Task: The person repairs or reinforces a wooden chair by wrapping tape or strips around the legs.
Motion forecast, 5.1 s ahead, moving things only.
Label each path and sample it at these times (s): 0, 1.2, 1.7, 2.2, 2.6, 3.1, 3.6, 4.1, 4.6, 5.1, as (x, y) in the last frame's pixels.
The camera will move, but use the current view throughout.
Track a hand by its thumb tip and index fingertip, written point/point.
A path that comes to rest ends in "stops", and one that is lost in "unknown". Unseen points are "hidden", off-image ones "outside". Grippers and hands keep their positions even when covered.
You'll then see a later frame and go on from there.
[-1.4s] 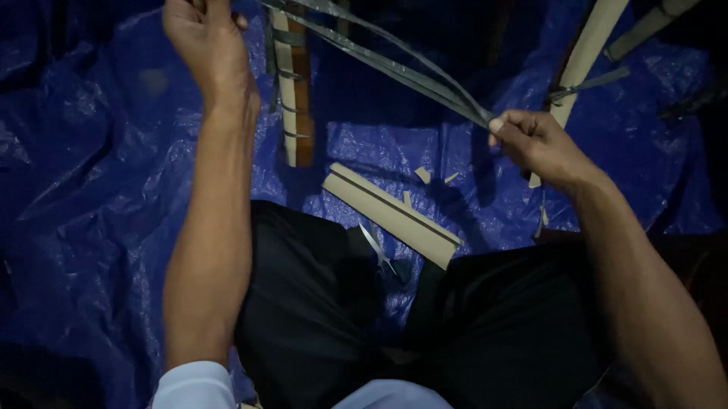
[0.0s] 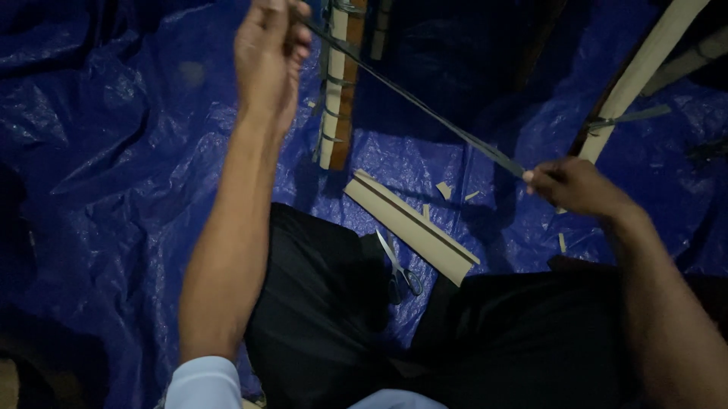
gray plastic tying strip: (415, 102) (347, 51) (361, 52) (350, 53) (347, 44) (371, 57) (384, 64) (395, 77) (396, 82) (398, 86)
left hand: (281, 3)/(297, 8) (317, 14)/(339, 16) (321, 49)/(328, 54) (317, 29)/(329, 28) (314, 31)/(317, 24) (350, 77)/(360, 48) (370, 83)/(376, 64) (385, 88)/(397, 63) (381, 88)/(392, 63) (390, 94)/(391, 78)
right hand: (525, 176)/(536, 196) (383, 58)/(377, 64) (404, 54)/(399, 55) (370, 71)/(370, 77) (389, 72)/(388, 67) (387, 69)/(388, 63) (386, 76)/(387, 64) (406, 81)/(408, 86) (410, 83)/(414, 93) (409, 83)/(413, 86)

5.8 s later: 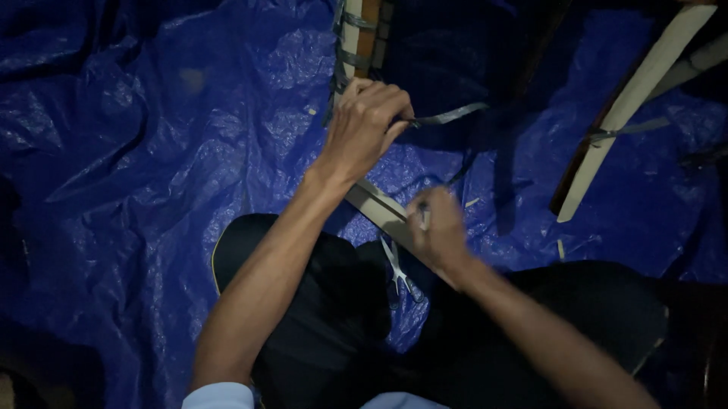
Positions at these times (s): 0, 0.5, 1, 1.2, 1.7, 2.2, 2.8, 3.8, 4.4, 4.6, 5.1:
scissors with dark handles: (397, 273) (399, 269) (400, 277) (399, 276) (399, 278) (402, 279) (411, 293) (414, 173) (416, 206) (421, 247) (408, 264)
gray plastic tying strip: (415, 120) (417, 114) (406, 88) (378, 42) (371, 33) (390, 46) (395, 67) (404, 113) (385, 90) (381, 89) (365, 74)
left hand: (409, 124)/(405, 116) (405, 122)/(408, 110) (393, 96)/(394, 86) (379, 65)/(373, 53) (377, 54)/(370, 44) (388, 64)/(380, 59) (392, 82)/(383, 76) (398, 122)/(392, 113) (386, 98)/(382, 90) (385, 95)/(380, 88) (360, 85)/(364, 76)
right hand: (412, 209)/(417, 203) (399, 284)/(406, 274) (399, 293)/(414, 278) (402, 296)/(411, 281) (396, 303)/(413, 283) (400, 300)/(416, 289) (420, 282)/(423, 287) (399, 192)/(413, 197) (411, 220)/(421, 219) (416, 263)/(431, 263) (420, 283)/(421, 275)

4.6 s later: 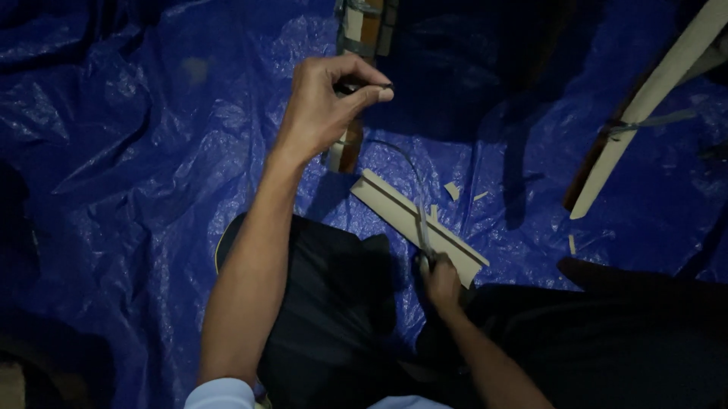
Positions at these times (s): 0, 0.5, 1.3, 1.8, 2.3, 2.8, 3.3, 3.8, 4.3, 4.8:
scissors with dark handles: (425, 245) (412, 262) (421, 257) stops
gray plastic tying strip: (384, 86) (367, 72) (173, 169) (450, 136) (491, 129) (496, 123) (492, 135) (473, 49) (436, 57) (412, 129)
gray plastic tying strip: (404, 156) (404, 156) (379, 149) (562, 87) (600, 125) (567, 133) (571, 140) (512, 53) (466, 62) (512, 140)
left hand: (388, 92)/(383, 85) (363, 83)/(366, 73) (121, 211)/(86, 164) (437, 83)/(438, 76) (505, 61)/(500, 50) (508, 77)/(507, 53) (508, 79)/(502, 63) outside outside (515, 147)/(510, 119)
right hand: (420, 261)/(435, 260) (424, 281)/(425, 273) (428, 193)/(432, 181) (531, 121)/(521, 107) (537, 73)/(537, 71) (508, 83)/(508, 83) (518, 80)/(510, 76) (522, 76)/(504, 113) (527, 107)/(524, 142) (511, 142)/(511, 155)

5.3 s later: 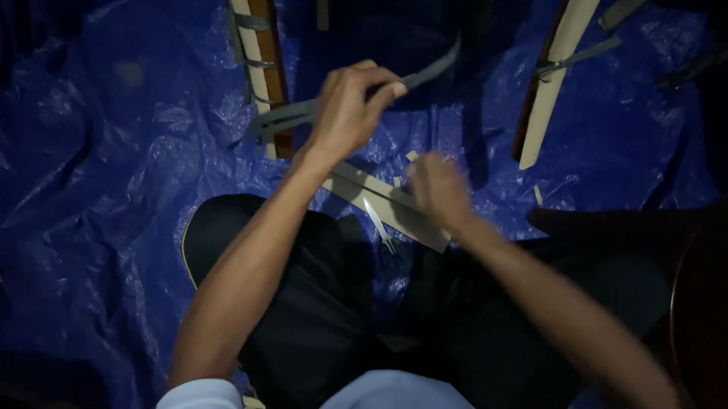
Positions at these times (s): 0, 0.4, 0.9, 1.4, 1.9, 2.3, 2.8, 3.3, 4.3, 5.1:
scissors with dark handles: (384, 236) (390, 237) (367, 259) (465, 154) (444, 97) (431, 108) (428, 152) (406, 199) (429, 204) (429, 204)
gray plastic tying strip: (398, 87) (395, 72) (379, 53) (407, 9) (410, 40) (405, 43) (391, 38) (385, 83) (483, 108) (486, 97)
gray plastic tying strip: (398, 87) (395, 72) (379, 53) (407, 9) (410, 40) (405, 43) (391, 38) (385, 83) (523, 78) (523, 79)
left hand: (402, 88)/(397, 86) (398, 75)/(396, 73) (380, 57)/(382, 60) (411, 12)/(407, 19) (413, 45)/(412, 56) (408, 48)/(411, 64) (387, 53)/(396, 51) (396, 65)/(390, 65) (492, 67)/(484, 70) (488, 79)/(479, 78)
right hand: (414, 171)/(419, 166) (391, 252)/(394, 243) (374, 267)/(381, 269) (476, 222)/(447, 168) (423, 141)/(418, 111) (415, 140)/(413, 124) (421, 168)/(431, 151) (404, 213)/(409, 208) (498, 80)/(497, 85) (498, 85)/(505, 92)

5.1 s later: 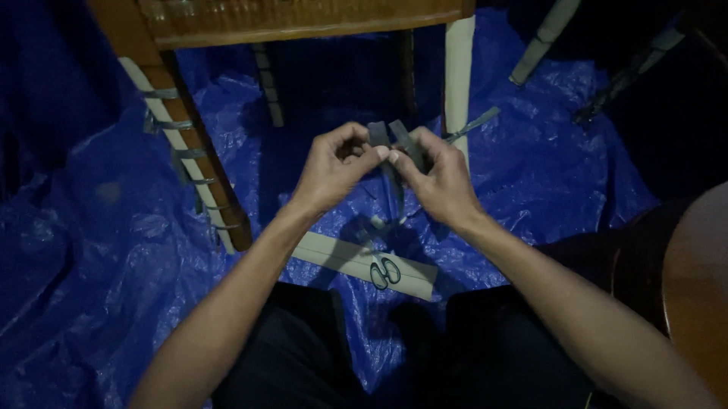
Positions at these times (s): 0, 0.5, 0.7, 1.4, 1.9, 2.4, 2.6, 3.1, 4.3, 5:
gray plastic tying strip: (387, 165) (386, 147) (385, 148) (392, 167) (383, 179) (386, 169) (389, 169) (394, 170) (405, 175) (401, 169)
gray plastic tying strip: (409, 148) (415, 145) (412, 145) (421, 138) (427, 135) (426, 138) (428, 137) (428, 138) (446, 118) (433, 127)
left hand: (384, 152)/(380, 150) (388, 156)/(381, 148) (390, 157)/(374, 152) (395, 161)/(382, 154) (391, 152)/(389, 148) (390, 148)/(385, 141) (391, 149)/(383, 144) (394, 145)/(392, 138) (391, 136)/(391, 133) (391, 140)/(393, 132)
right hand: (391, 156)/(400, 159) (395, 152)/(404, 152) (391, 153)/(402, 150) (395, 149)/(408, 150) (402, 147)/(410, 147) (402, 150)/(409, 146) (403, 145)/(412, 148) (407, 144)/(413, 148) (421, 126)/(420, 130) (404, 139)/(408, 138)

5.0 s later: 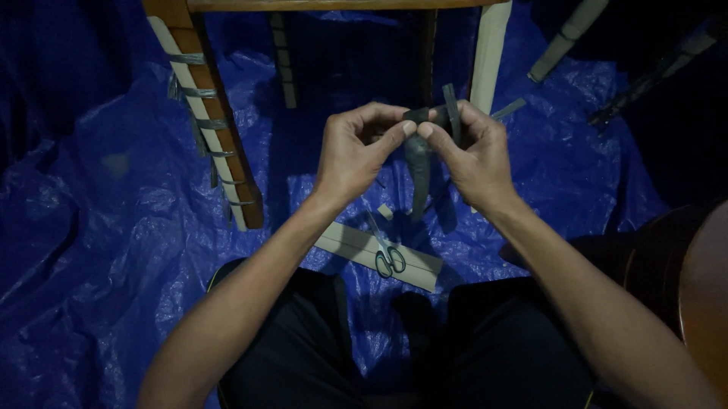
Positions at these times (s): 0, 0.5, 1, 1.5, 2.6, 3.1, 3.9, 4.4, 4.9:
gray plastic tying strip: (417, 159) (418, 159) (425, 164) (412, 158) (413, 129) (324, 76) (113, 76) (392, 129) (411, 142)
gray plastic tying strip: (454, 117) (451, 120) (464, 110) (466, 113) (483, 111) (458, 172) (502, 168) (421, 172) (457, 116)
left hand: (410, 127)/(412, 120) (412, 130)/(406, 123) (424, 138)/(424, 127) (416, 126)/(412, 118) (389, 97)/(387, 91) (222, 40)/(231, 42) (48, 84)/(31, 71) (394, 99)/(385, 94) (408, 119)/(404, 116)
right hand: (423, 128)/(427, 127) (420, 128)/(427, 135) (430, 117)/(443, 120) (432, 113)/(427, 113) (453, 96)/(451, 107) (515, 88)/(509, 100) (565, 100)/(561, 104) (450, 91)/(453, 91) (412, 107)/(419, 118)

